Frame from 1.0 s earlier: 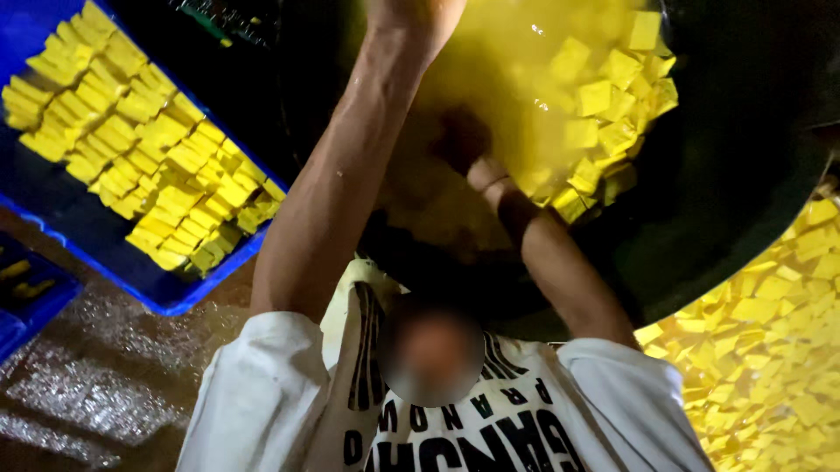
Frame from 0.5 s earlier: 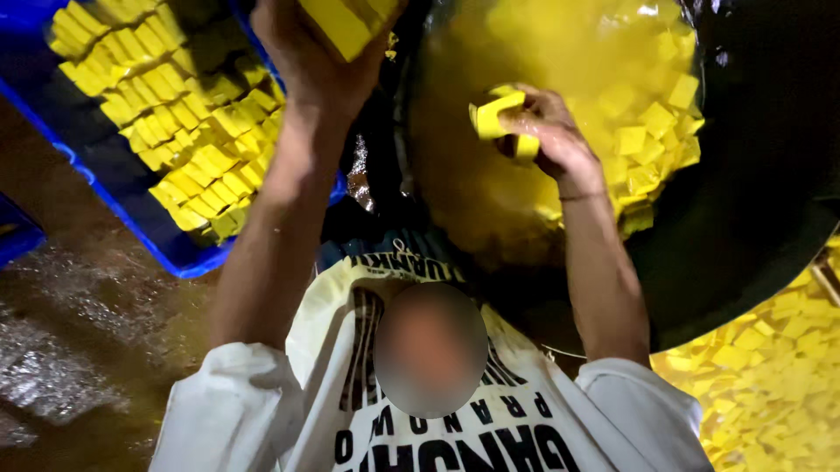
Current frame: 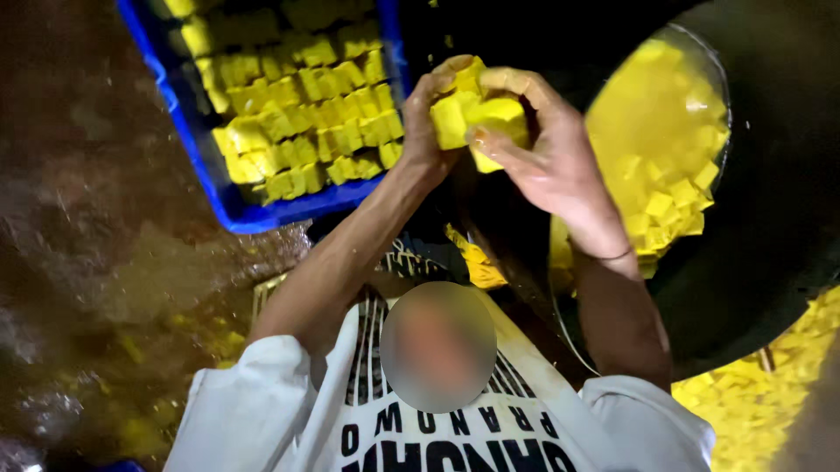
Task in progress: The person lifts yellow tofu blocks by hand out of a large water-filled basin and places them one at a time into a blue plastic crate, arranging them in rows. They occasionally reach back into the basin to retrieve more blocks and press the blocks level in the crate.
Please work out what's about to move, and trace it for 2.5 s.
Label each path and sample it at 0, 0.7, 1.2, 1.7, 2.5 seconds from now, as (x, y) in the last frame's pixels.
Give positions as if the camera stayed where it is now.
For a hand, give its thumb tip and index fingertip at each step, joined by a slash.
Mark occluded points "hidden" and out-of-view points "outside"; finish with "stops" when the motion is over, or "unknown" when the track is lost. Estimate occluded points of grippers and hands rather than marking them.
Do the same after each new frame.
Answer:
stack of yellow tofu blocks: (453, 110) (335, 147) hidden hidden hidden
handful of yellow tofu blocks: (497, 128) (344, 113) hidden hidden hidden
left hand: (443, 75)/(474, 59) (381, 173)/(373, 153) (410, 118)/(383, 77) (517, 256)/(521, 251) (541, 176)/(538, 174)
right hand: (469, 130)/(490, 71) (325, 122)/(355, 83) (472, 187)/(484, 146) (547, 246)/(546, 236) (609, 160)/(617, 143)

